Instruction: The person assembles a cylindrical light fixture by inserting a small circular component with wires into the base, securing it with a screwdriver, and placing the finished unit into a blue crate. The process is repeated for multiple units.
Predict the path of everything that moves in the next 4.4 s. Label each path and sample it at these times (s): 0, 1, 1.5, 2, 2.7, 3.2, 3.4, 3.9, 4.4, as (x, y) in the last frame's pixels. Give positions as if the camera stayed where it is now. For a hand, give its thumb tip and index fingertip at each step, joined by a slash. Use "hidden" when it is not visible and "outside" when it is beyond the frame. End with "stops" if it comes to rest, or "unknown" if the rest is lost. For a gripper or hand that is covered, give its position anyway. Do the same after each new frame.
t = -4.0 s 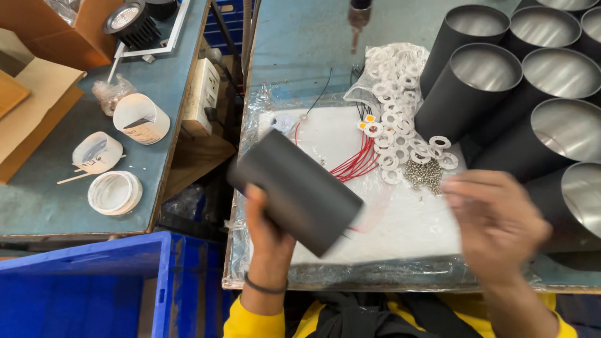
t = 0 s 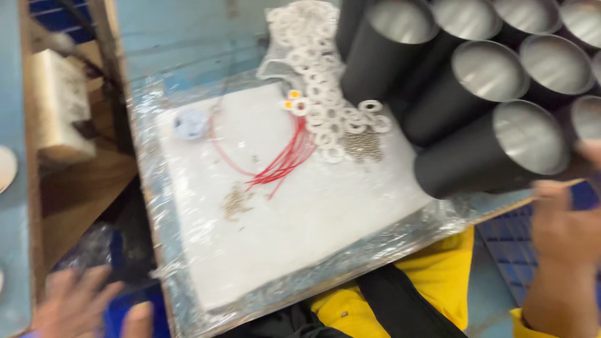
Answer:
black cylindrical housing: (582, 133) (362, 230) (369, 208) stops
LED chip with red and black wires: (217, 108) (217, 108) (217, 108) (217, 108) (217, 108) (217, 108) (217, 108) (217, 108) (235, 100)
left hand: (135, 294)/(77, 267) (373, 276)/(333, 187) (307, 118)/(302, 114) (310, 126)/(301, 124) (313, 123)/(303, 127) (308, 123)/(297, 118) (297, 112)/(295, 116) (316, 119)/(310, 107) (264, 138)/(254, 143)
right hand: (500, 179)/(536, 171) (434, 151)/(453, 126) (329, 143)/(327, 123) (334, 140)/(331, 118) (312, 117)/(302, 96) (330, 98)/(327, 90) (332, 101)/(328, 92) (335, 91)/(333, 83) (334, 100)/(330, 91)

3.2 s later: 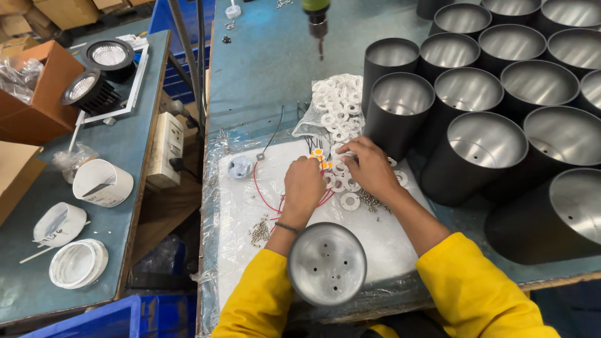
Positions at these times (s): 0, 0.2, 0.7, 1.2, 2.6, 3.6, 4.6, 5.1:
LED chip with red and black wires: (260, 157) (260, 157) (260, 157) (265, 154) (304, 163) (321, 171) (276, 155) (282, 159)
white plastic holder ring: hidden hidden (347, 149) (347, 155) (318, 181) (318, 171) (262, 155) (266, 157)
left hand: (324, 177)/(315, 172) (314, 167)/(313, 170) (326, 175)/(323, 165) (280, 188)/(275, 190) (284, 169)/(288, 172) (310, 174)/(306, 175) (256, 158)/(255, 161) (258, 160)/(259, 165)
right hand: (343, 158)/(340, 150) (343, 160)/(341, 152) (344, 153)/(344, 145) (344, 159)/(342, 151) (322, 180)/(315, 170) (324, 175)/(320, 162) (267, 156)/(263, 146) (271, 159)/(270, 151)

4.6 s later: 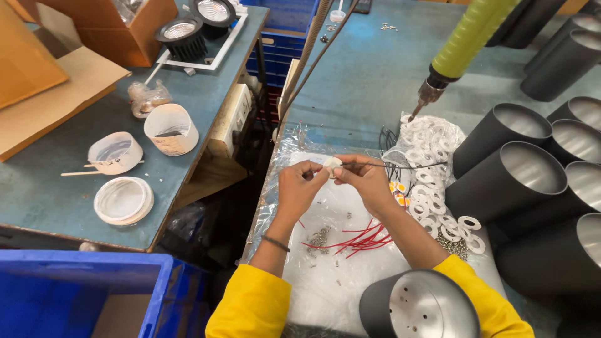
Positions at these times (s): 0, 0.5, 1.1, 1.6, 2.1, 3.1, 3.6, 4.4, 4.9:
LED chip with red and black wires: (332, 170) (339, 172) (286, 145) (293, 146) (294, 146) (286, 145) (294, 153) (314, 163) (313, 163)
white plastic holder ring: (332, 168) (338, 172) (287, 145) (294, 146) (294, 147) (287, 146) (294, 154) (315, 165) (314, 165)
thin paste applicator stick: hidden hidden hidden (330, 172) (321, 171) (330, 165) (329, 158) (323, 159) (321, 161)
left hand: (327, 169)/(323, 171) (331, 173)/(328, 177) (281, 149)/(279, 153) (289, 149)/(290, 155) (289, 150)/(290, 157) (283, 150)/(286, 157) (288, 153)/(291, 159) (308, 161)/(310, 170) (306, 161)/(307, 170)
right hand: (338, 171)/(336, 159) (342, 176)/(341, 168) (334, 175)/(331, 166) (337, 170)/(339, 170) (326, 170)/(326, 169) (336, 166)/(334, 161) (339, 158)/(336, 154) (334, 161)/(330, 157) (331, 168)/(324, 160)

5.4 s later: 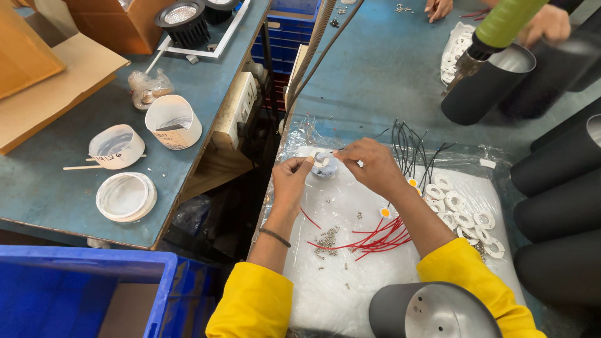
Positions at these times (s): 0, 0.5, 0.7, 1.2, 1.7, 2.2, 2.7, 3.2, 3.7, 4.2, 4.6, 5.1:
LED chip with red and black wires: (321, 158) (307, 153) (308, 150) (317, 143) (452, 272) (440, 288) (447, 335) outside outside outside stops
white plastic holder ring: (321, 160) (307, 153) (307, 150) (316, 143) (452, 272) (440, 288) (447, 335) hidden hidden hidden hidden hidden
thin paste applicator stick: (332, 153) (335, 157) (333, 167) hidden hidden hidden hidden hidden hidden hidden hidden hidden
left hand: (313, 157)/(315, 161) (300, 154)/(300, 159) (299, 152)/(300, 156) (308, 148)/(306, 150) (436, 278)/(434, 270) (423, 291)/(420, 284) outside/(424, 336) outside outside outside outside outside
right hand: (343, 162)/(335, 155) (345, 159)/(345, 156) (342, 166)/(341, 165) (353, 155)/(348, 145) (474, 297)/(463, 265) (470, 299)/(452, 284) outside/(465, 336) outside outside outside outside outside

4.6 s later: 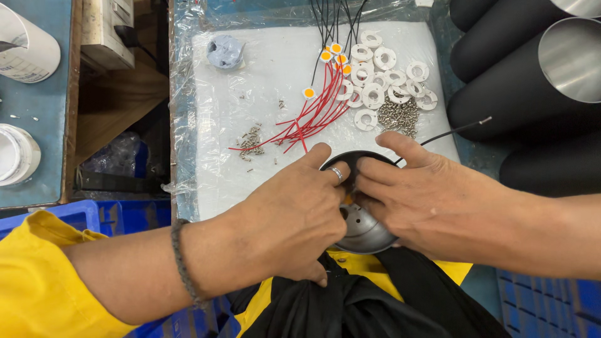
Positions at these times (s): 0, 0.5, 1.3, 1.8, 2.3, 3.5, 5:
left hand: (313, 288)/(300, 227) (309, 248)/(300, 226) (324, 229)/(309, 227) (317, 233)/(305, 224) (315, 222)/(322, 208) (329, 228)/(318, 226) (334, 237)/(332, 225)
right hand: (396, 223)/(361, 189) (392, 212)/(365, 190) (486, 192)/(488, 191) (441, 144)/(444, 132) (421, 134)/(420, 127) (401, 210)/(392, 203) (408, 206)/(404, 203)

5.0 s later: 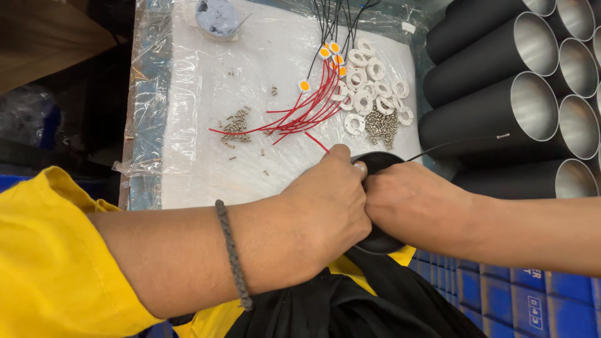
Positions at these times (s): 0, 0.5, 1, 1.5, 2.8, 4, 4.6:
LED chip with red and black wires: hidden hidden hidden hidden hidden (322, 197) (336, 192)
white plastic holder ring: hidden hidden hidden hidden hidden (324, 198) (336, 192)
green electric screwdriver: hidden hidden hidden (517, 203) (512, 214) (533, 159) outside
left hand: (322, 240)/(318, 228) (317, 227)/(305, 223) (320, 219)/(309, 216) (333, 221)/(321, 219) (328, 232)/(324, 226) (315, 234)/(314, 215) (223, 105)/(232, 98)
right hand: (384, 214)/(380, 211) (461, 73)/(460, 64) (529, 61)/(538, 59) (587, 194)/(592, 197) (583, 230)/(520, 228) outside/(554, 134) outside

